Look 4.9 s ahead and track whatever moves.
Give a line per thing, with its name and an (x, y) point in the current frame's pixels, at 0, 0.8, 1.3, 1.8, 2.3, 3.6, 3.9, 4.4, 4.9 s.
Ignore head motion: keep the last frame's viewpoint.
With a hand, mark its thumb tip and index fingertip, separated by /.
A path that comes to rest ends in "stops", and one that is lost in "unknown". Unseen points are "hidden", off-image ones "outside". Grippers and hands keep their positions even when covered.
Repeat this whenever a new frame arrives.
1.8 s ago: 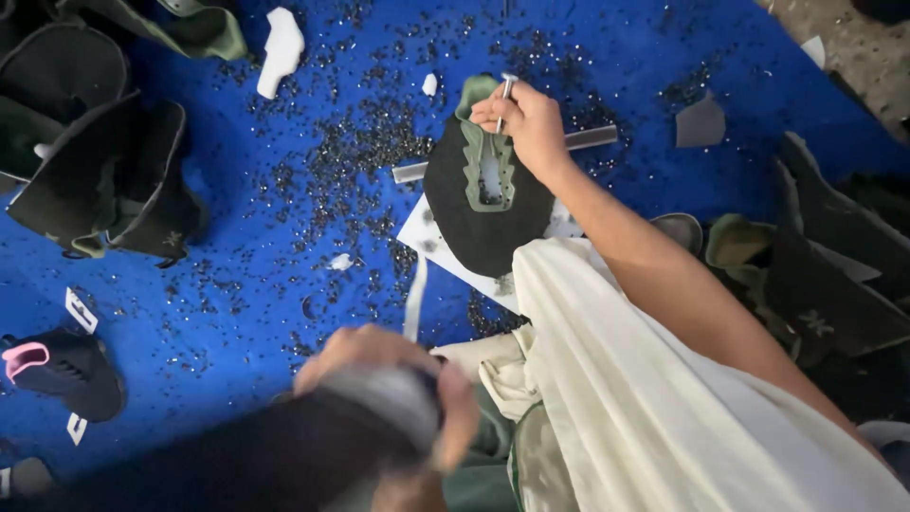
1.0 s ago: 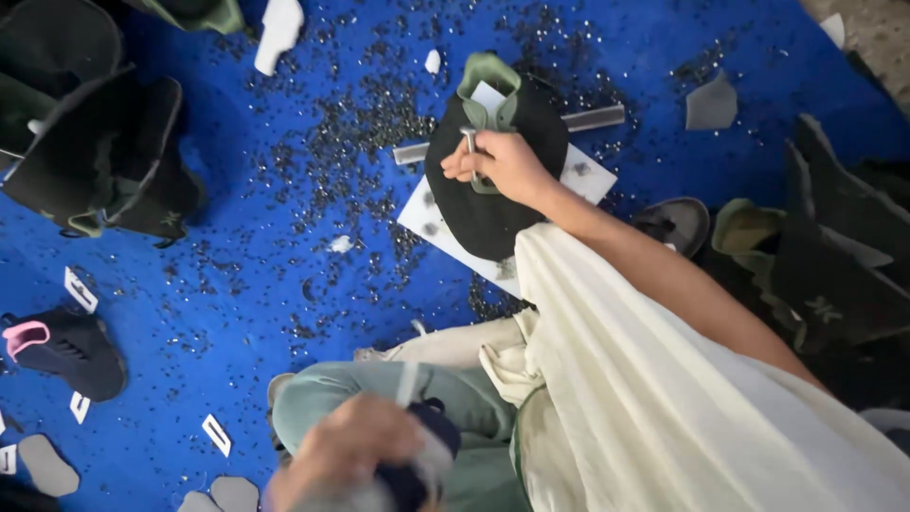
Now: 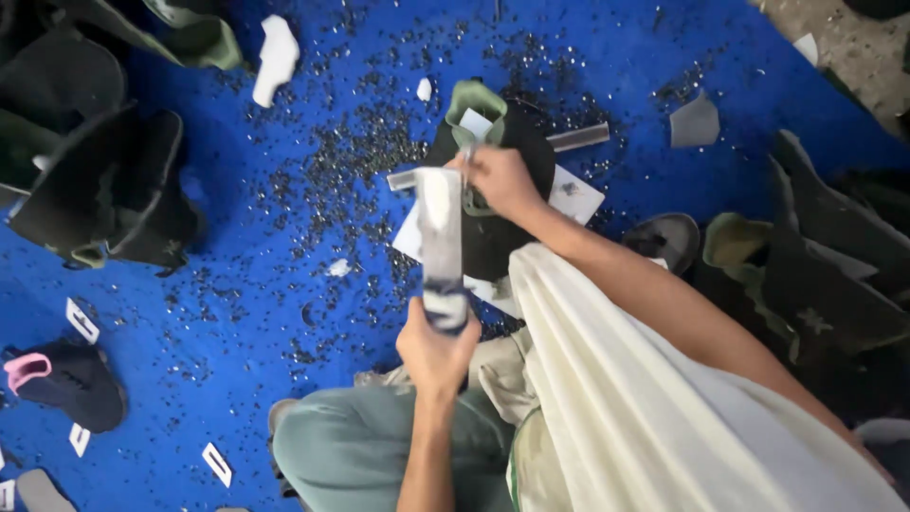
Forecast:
metal hole punch: (466, 164) (462, 127) (462, 110) (561, 117) outside (537, 204) (579, 164) (565, 139) (544, 149)
flat metal bar with cloth-wrapped handle: (442, 270) (371, 431) (344, 473) (436, 353) stops
black shoe upper with green trim: (491, 192) (491, 192) (491, 192) (491, 192) (499, 132) hidden hidden hidden hidden
black shoe upper with green trim: (825, 282) (825, 282) (825, 282) (825, 282) (830, 267) (476, 204) (471, 178) (449, 160) (478, 183)
left hand: (468, 306)/(438, 297) (444, 326)/(410, 321) (450, 340)/(410, 333) (449, 396)/(406, 362) (443, 122)/(425, 103) (437, 244)/(461, 214) (442, 253)/(424, 203) (418, 208)/(365, 176) (457, 259)/(483, 223)
right hand: (458, 162)/(447, 160) (457, 134)/(450, 135) (461, 112)/(452, 116) (575, 99)/(548, 106) (869, 240)/(884, 220) (540, 192)/(504, 169) (573, 167)/(548, 146) (543, 169)/(545, 111) (545, 233)/(519, 202)

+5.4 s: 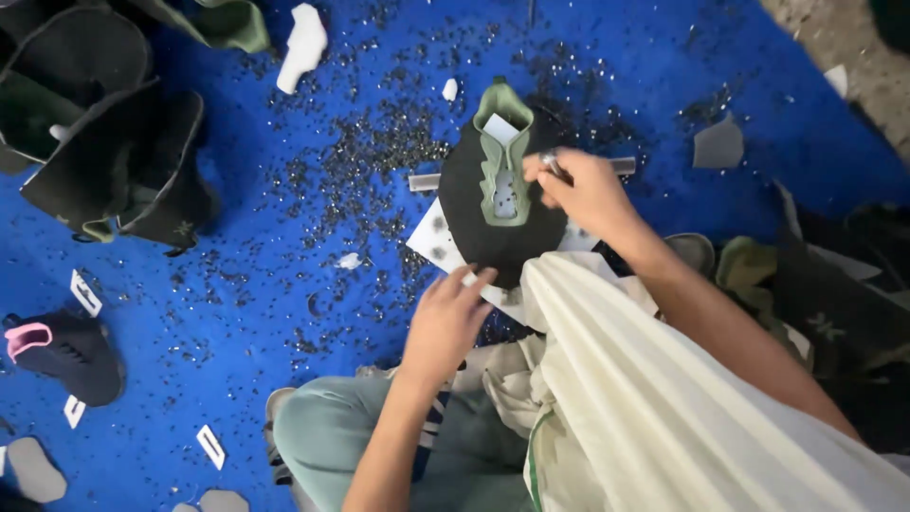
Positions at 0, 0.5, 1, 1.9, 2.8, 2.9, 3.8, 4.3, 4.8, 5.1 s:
metal hole punch: (552, 165) (520, 189) (510, 192) (516, 169) (513, 176) (513, 170) (514, 115) (559, 95) (481, 182) (491, 181)
flat metal bar with cloth-wrapped handle: (432, 412) (450, 379) (328, 434) (396, 467) (422, 404) (490, 261) (369, 292) (457, 279) (399, 490) (446, 296)
left hand: (482, 317)/(481, 273) (455, 431)/(422, 365) (450, 441)/(361, 366) (470, 430)/(406, 415) (486, 347)/(467, 328) (501, 314)/(474, 293) (473, 344)/(428, 338) (483, 317)/(456, 306) (450, 435)/(412, 419) (474, 325)/(449, 320)
right hand: (541, 190)/(530, 181) (515, 193)/(512, 196) (510, 200)/(489, 190) (512, 173)/(508, 182) (509, 173)/(500, 173) (513, 182)/(497, 171) (513, 106)/(505, 116) (549, 97)/(534, 108) (474, 194)/(473, 196) (482, 186)/(478, 190)

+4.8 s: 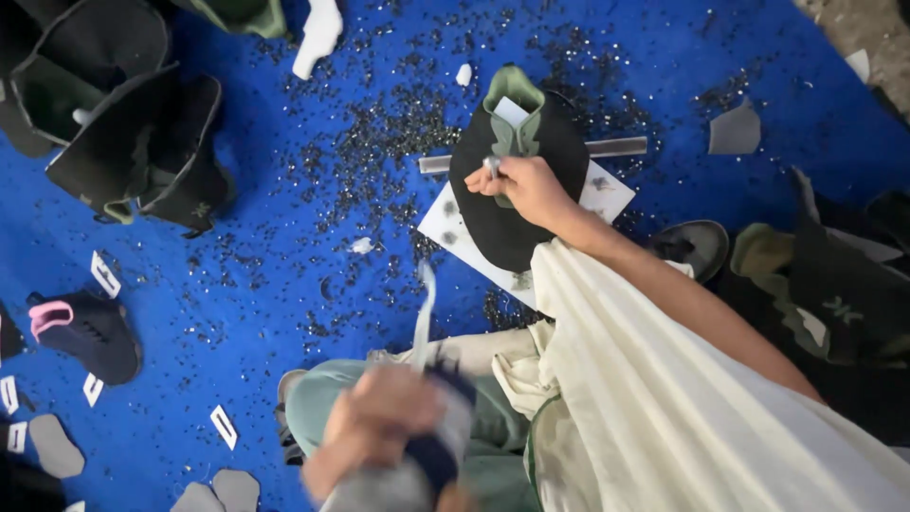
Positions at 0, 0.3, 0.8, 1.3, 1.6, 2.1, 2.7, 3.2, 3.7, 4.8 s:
metal hole punch: (493, 171) (504, 169) (506, 149) (507, 129) (508, 117) (520, 102) (609, 89) (584, 86) (906, 234) (555, 13)
flat metal bar with cloth-wrapped handle: (398, 476) (454, 285) (480, 259) (475, 248) (355, 378) (401, 275) (444, 335) (453, 328) stops
black shoe upper with green trim: (518, 171) (518, 171) (518, 171) (518, 171) (518, 171) (518, 171) (518, 171) (508, 113) hidden hidden
black shoe upper with green trim: (839, 289) (839, 289) (839, 289) (839, 289) (839, 289) (839, 289) (839, 289) (839, 289) (832, 280) (499, 28)
left hand: (454, 423)/(417, 406) (483, 314)/(458, 309) (491, 302)/(467, 295) (487, 298)/(465, 295) (484, 343)/(448, 332) (477, 318)/(442, 316) (466, 369)/(429, 351) (483, 120)/(453, 104) unknown
right hand: (486, 183)/(485, 185) (495, 175)/(491, 178) (497, 185)/(483, 175) (495, 163)/(482, 160) (502, 104)/(490, 113) (511, 95)/(503, 102) (599, 73)/(580, 83) (566, 90)/(561, 101) (859, 221)/(888, 184) (535, 62)/(525, 6)

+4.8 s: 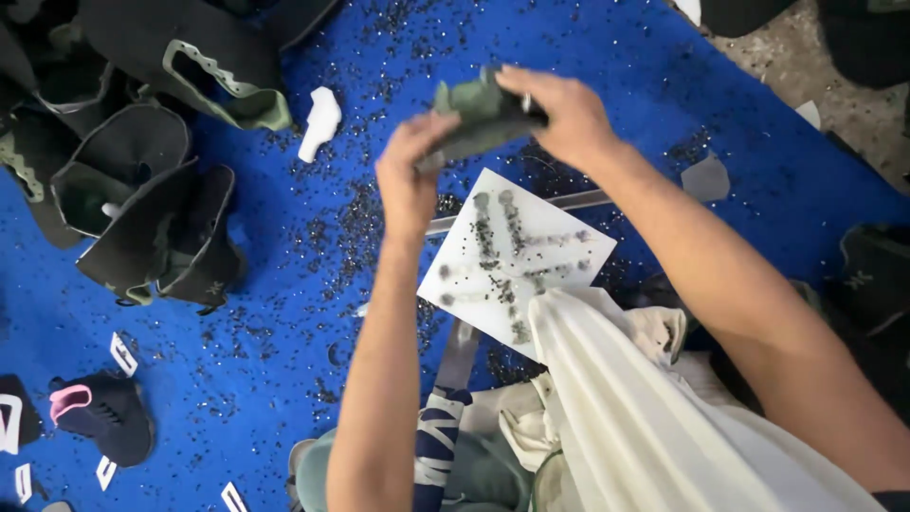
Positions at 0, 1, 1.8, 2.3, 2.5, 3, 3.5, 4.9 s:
metal hole punch: (526, 102) (624, 245) (600, 199) (538, 222) (534, 226) (532, 253) (543, 209) (536, 187)
flat metal bar with cloth-wrapped handle: (446, 391) (446, 391) (446, 391) (462, 389) (460, 382) (397, 484) (438, 347) (449, 435)
black shoe upper with green trim: (481, 117) (512, 227) (524, 234) stops
left hand: (442, 165)/(453, 133) (462, 256)/(443, 238) (468, 333)/(435, 295) (472, 424)/(438, 362) (472, 427)/(435, 365) (496, 426)/(440, 371) (500, 397)/(460, 384) (519, 349)/(478, 335)
right hand: (514, 141)/(501, 98) (618, 249)/(606, 231) (593, 207)/(584, 199) (532, 231)/(528, 230) (532, 231)/(517, 222) (527, 252)/(510, 237) (537, 200)/(534, 208) (527, 190)/(525, 191)

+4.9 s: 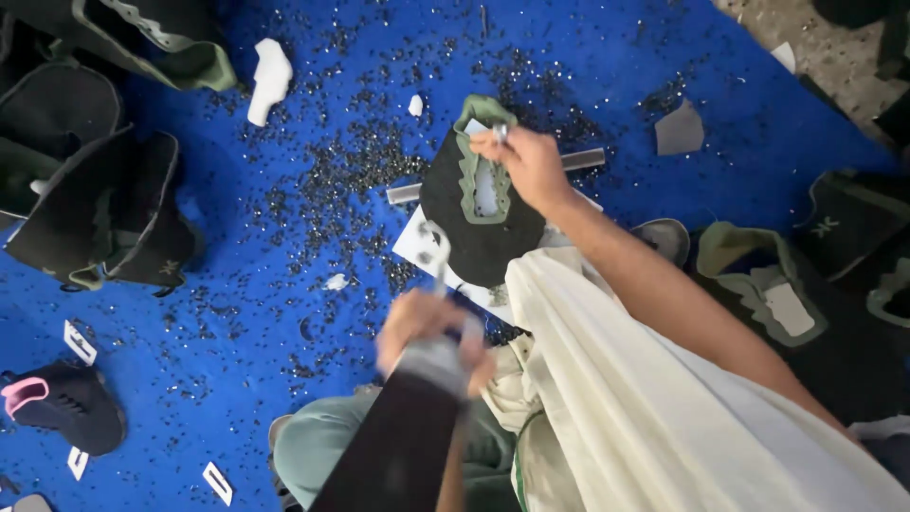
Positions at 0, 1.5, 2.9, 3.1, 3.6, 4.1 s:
metal hole punch: (500, 138) (461, 208) (481, 115) (471, 133) (469, 110) (597, 124)
flat metal bar with cloth-wrapped handle: (412, 412) (407, 393) (417, 280) (387, 439) (349, 469) (438, 347)
left hand: (485, 315)/(442, 303) (463, 366)/(427, 356) (471, 321)/(433, 315) (469, 345)/(416, 326) (452, 351)/(403, 334) (451, 388)/(407, 360)
right hand: (490, 142)/(489, 143) (457, 203)/(443, 195) (474, 109)/(463, 116) (466, 137)/(458, 139) (462, 113)/(461, 119) (599, 114)/(579, 126)

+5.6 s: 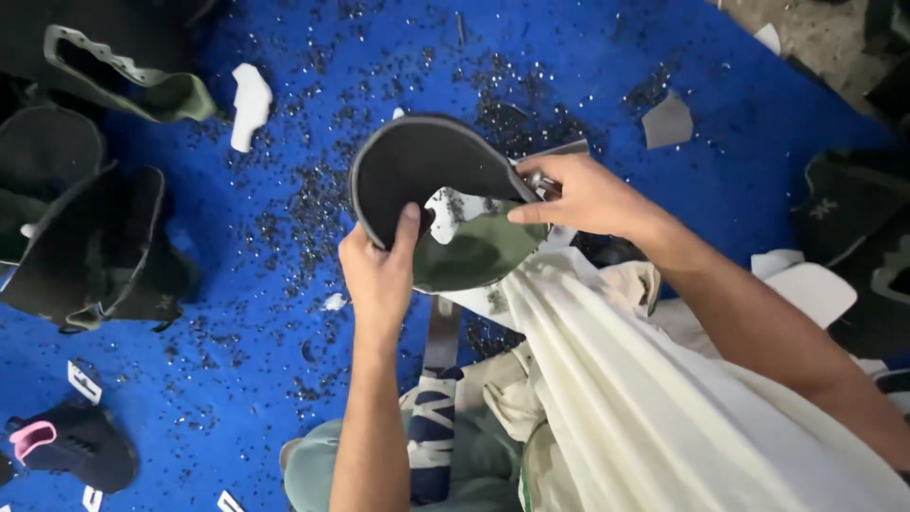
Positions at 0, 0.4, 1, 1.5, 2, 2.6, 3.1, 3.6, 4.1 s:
metal hole punch: (542, 183) (505, 51) (521, 239) (475, 196) (471, 218) (475, 175) (474, 161) (470, 129) (468, 119)
flat metal bar with cloth-wrapped handle: (439, 373) (439, 373) (439, 373) (420, 379) outside (238, 494) (286, 352) (341, 321) (346, 316)
black shoe upper with green trim: (444, 203) (444, 86) (467, 209) (460, 209) stops
left hand: (414, 210)/(416, 213) (409, 131)/(409, 93) (478, 311)/(481, 271) (454, 417)/(411, 375) (445, 423)/(365, 399) (435, 414)/(387, 426) (453, 362)/(415, 364) (458, 341)/(419, 335) (455, 328)/(423, 326)
right hand: (516, 229)/(512, 178) (486, 95)/(478, 49) (527, 239)/(502, 218) (467, 198)/(470, 204) (468, 223)/(449, 215) (467, 184)/(463, 190) (468, 155)/(461, 162) (466, 123)/(460, 133) (461, 110)/(455, 121)

